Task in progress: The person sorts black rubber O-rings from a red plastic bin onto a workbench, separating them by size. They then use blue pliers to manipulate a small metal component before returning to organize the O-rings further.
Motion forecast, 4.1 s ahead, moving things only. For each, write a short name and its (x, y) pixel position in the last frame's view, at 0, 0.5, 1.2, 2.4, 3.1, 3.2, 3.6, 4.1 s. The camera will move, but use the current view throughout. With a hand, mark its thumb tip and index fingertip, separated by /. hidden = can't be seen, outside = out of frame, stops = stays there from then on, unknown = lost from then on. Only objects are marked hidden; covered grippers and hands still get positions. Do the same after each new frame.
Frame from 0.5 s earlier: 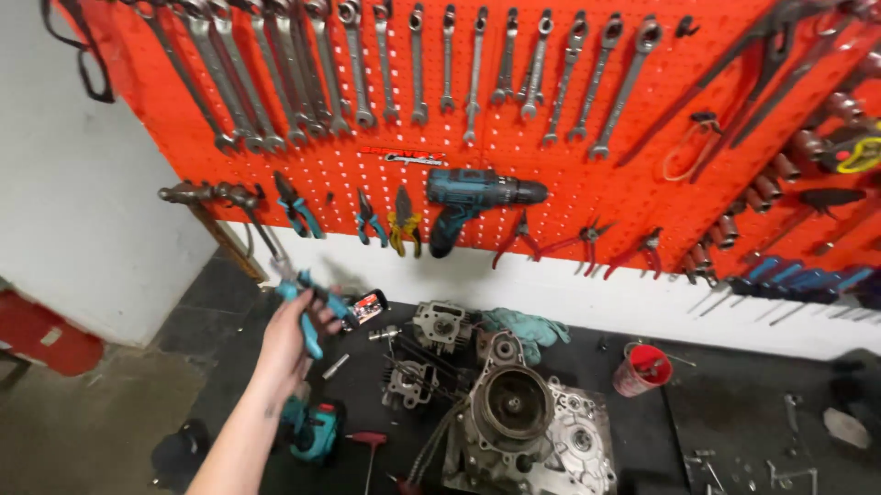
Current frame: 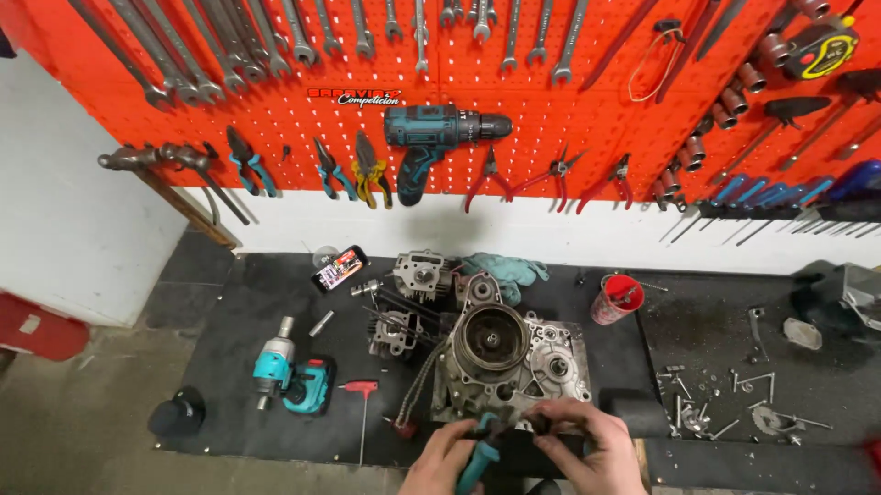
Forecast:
small black round seal: (540, 422) (583, 423) (482, 463) outside outside outside outside outside
blue-handled cutting pliers: (489, 435) (533, 425) outside outside outside outside outside outside
left hand: (471, 476)/(472, 437) (499, 472)/(519, 433) outside outside outside outside outside outside
right hand: (543, 439)/(545, 411) (591, 439)/(591, 412) (495, 473)/(485, 452) outside outside outside outside outside

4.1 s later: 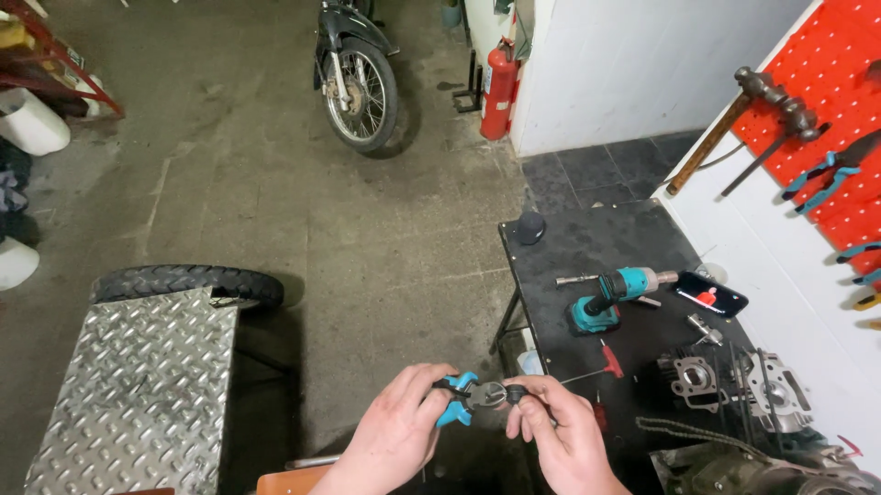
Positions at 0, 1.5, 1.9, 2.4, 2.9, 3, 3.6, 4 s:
small black round seal: (516, 393) (528, 401) (530, 401) (545, 396) (555, 403) (556, 402) (562, 410) (558, 404)
blue-handled cutting pliers: (464, 396) (479, 401) (478, 397) (489, 383) (508, 388) (511, 388) (519, 394) (505, 395)
left hand: (433, 417)/(443, 397) (436, 437)/(454, 403) (438, 427)/(444, 403) (448, 424)/(462, 390) (454, 416)/(483, 386) (455, 415)/(484, 385) (456, 411)/(481, 388) (453, 417)/(465, 395)
right hand: (525, 399)/(507, 385) (529, 407)/(535, 387) (529, 405)/(538, 386) (553, 403)/(541, 387) (568, 405)/(547, 402) (569, 405)/(549, 401) (573, 414)/(555, 403) (565, 411)/(553, 402)

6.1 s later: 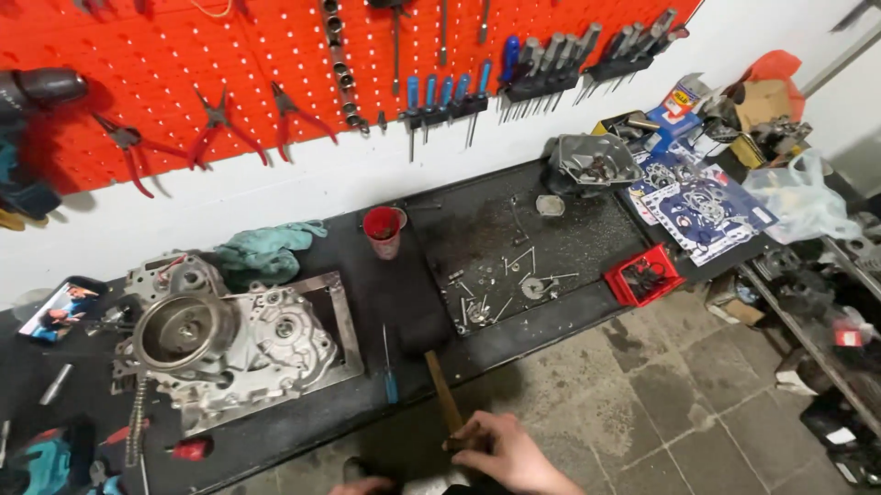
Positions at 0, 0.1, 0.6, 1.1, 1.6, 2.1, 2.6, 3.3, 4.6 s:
red plastic bin of O-rings: (643, 276) (643, 276) (643, 276) (643, 276) (643, 276) (643, 276) (659, 281) (633, 300) (644, 303)
small black round seal: (453, 445) (478, 461) (531, 461) (557, 422) (555, 394) (570, 369) (511, 359) (490, 357) (490, 357)
rubber mallet with wooden handle: (436, 374) (440, 382) (438, 378) (418, 335) (450, 319) stops
left hand: (410, 494)/(407, 462) (453, 483)/(449, 443) (476, 450)/(455, 448) (440, 403)/(432, 413) (589, 365)/(575, 339) (619, 327)/(608, 317) (567, 311)/(561, 301) (647, 300)/(631, 302) (657, 299)/(636, 302)
right hand: (458, 458)/(462, 440) (492, 467)/(495, 450) (554, 450)/(555, 439) (570, 407)/(572, 400) (591, 365)/(584, 359) (635, 326)/(634, 328) (702, 278)/(705, 279) (693, 255)/(690, 247) (707, 262)/(697, 259)

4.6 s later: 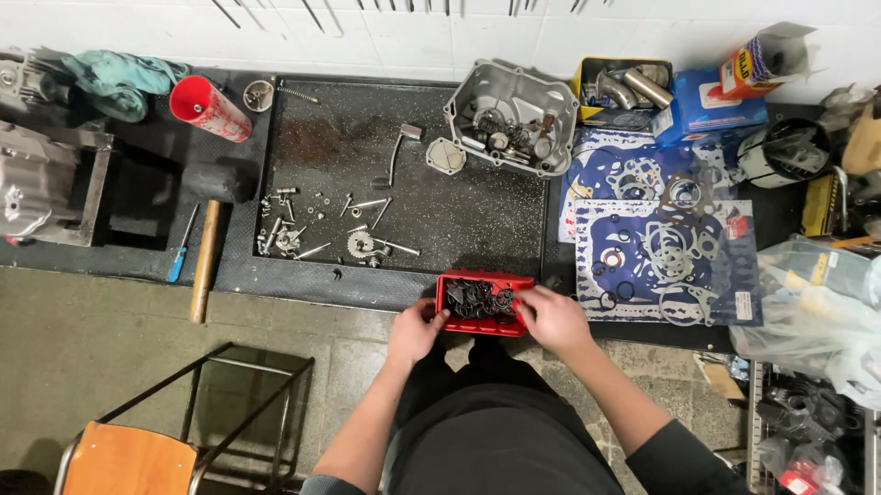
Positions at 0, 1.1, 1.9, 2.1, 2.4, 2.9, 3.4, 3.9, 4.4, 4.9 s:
red plastic bin of O-rings: (483, 304) (484, 303) (484, 303) (483, 305) (484, 303) (485, 299) (500, 294) (488, 274) (498, 269) (507, 276)
left hand: (446, 313)/(434, 303) (446, 312)/(435, 303) (446, 314)/(433, 303) (445, 314)/(434, 304) (446, 314)/(432, 303) (438, 305)/(434, 295) (435, 317)/(414, 285) (495, 349)/(482, 299) (505, 383)/(513, 341) (462, 372)/(425, 323)
right hand: (519, 304)/(518, 295) (512, 316)/(497, 307) (519, 313)/(512, 310) (524, 323)/(523, 321) (524, 317)/(505, 302) (520, 319)/(520, 304) (532, 318)/(532, 288) (520, 327)/(515, 294) (534, 321)/(527, 289) (534, 328)/(531, 291)

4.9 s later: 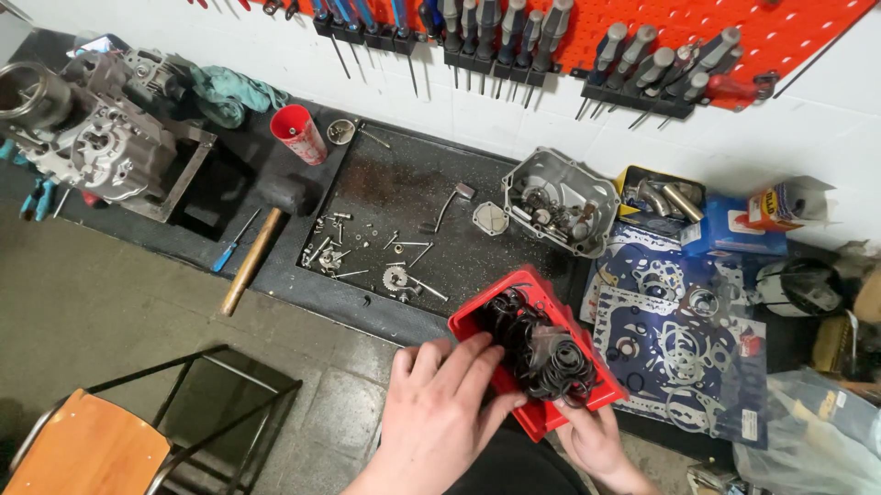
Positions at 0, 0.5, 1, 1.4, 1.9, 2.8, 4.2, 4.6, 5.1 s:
left hand: (518, 403)/(496, 348) (560, 452)/(554, 371) (543, 451)/(537, 409) (541, 434)/(509, 367) (532, 426)/(506, 386) (555, 460)/(533, 390) (531, 433)/(549, 389) (533, 435)/(550, 392) (530, 438)/(548, 398)
right hand: (563, 402)/(567, 366) (559, 412)/(560, 379) (564, 405)/(559, 368) (563, 412)/(569, 371) (562, 408)/(567, 367) (572, 408)/(561, 382) (571, 416)/(575, 371) (580, 412)/(576, 373) (581, 404)/(574, 370)

